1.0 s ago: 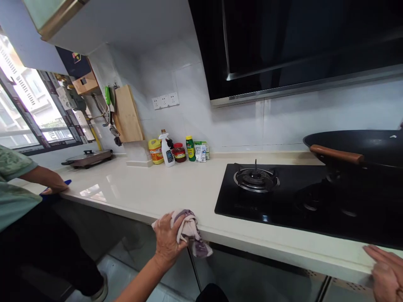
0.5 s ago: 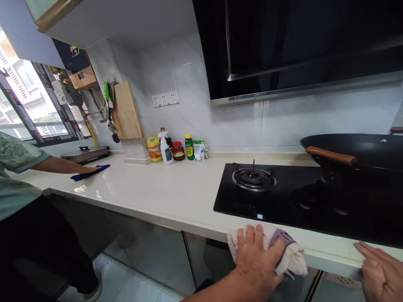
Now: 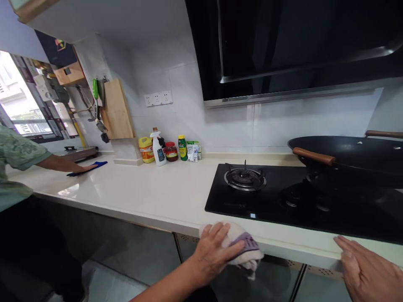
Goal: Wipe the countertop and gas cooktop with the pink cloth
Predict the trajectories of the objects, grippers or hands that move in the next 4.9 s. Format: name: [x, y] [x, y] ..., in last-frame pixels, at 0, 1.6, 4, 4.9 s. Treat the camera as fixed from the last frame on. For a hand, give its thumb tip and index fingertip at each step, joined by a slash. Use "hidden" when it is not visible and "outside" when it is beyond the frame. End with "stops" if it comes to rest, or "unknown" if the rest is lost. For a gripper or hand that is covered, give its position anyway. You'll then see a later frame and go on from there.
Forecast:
pink cloth with purple pattern: [238, 246] [289, 255] [261, 252] [250, 250]
left hand: [233, 253]/[244, 244] [294, 259]/[296, 238] [205, 209]/[205, 206] [205, 209]/[205, 206]
right hand: [346, 257]/[336, 241] [331, 252]/[317, 235] [264, 255]/[260, 233] unknown

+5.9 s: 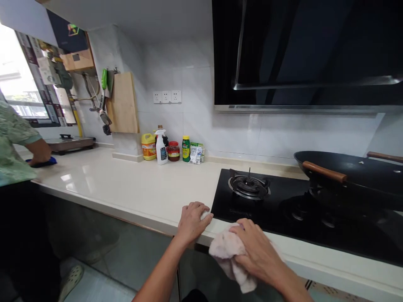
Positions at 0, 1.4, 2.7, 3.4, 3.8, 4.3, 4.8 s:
pink cloth with purple pattern: [234, 252] [268, 234] [354, 264] [392, 275] outside [352, 257] [358, 252]
left hand: [210, 215]/[210, 212] [211, 209]/[211, 211] [211, 210]/[209, 208] [211, 210]/[208, 209] [211, 210]/[208, 208] [212, 209]/[209, 208] [220, 210]/[212, 201]
right hand: [244, 255]/[231, 235] [264, 214]/[266, 207] [340, 245]/[337, 235] [386, 256]/[379, 244] outside [324, 237]/[321, 223] [325, 224]/[332, 222]

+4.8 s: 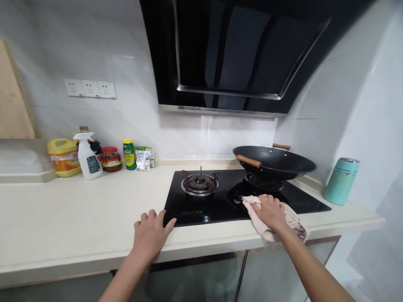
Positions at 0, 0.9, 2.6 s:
pink cloth with purple pattern: [272, 218] [232, 231] hidden
left hand: [171, 221]/[163, 213] [172, 225]/[168, 216] [173, 227]/[171, 220]
right hand: [254, 204]/[258, 201] [214, 215]/[213, 212] unknown

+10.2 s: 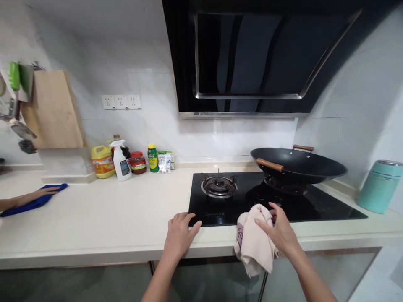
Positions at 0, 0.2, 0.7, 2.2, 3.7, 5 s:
pink cloth with purple pattern: [256, 238] [253, 244] [199, 247] [218, 245] [216, 234] [261, 243]
left hand: [197, 222]/[195, 216] [197, 222]/[195, 216] [190, 214]/[195, 215] [195, 219]/[196, 217] [193, 216]/[195, 215] [195, 219]/[196, 219]
right hand: [258, 218]/[268, 204] [258, 224]/[259, 211] [193, 269]/[192, 228] [215, 259]/[213, 238] [204, 222]/[204, 209] [267, 258]/[256, 237]

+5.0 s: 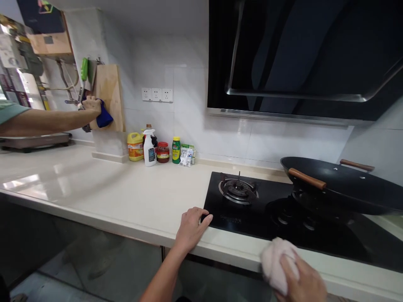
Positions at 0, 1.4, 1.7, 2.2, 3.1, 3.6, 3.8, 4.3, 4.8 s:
pink cloth with purple pattern: [280, 263] [255, 258] [212, 250] [211, 250] [209, 250] [267, 263] [274, 265] [238, 238] [255, 245]
right hand: [286, 283]/[275, 255] [253, 276]/[247, 251] [216, 262]/[208, 241] unknown

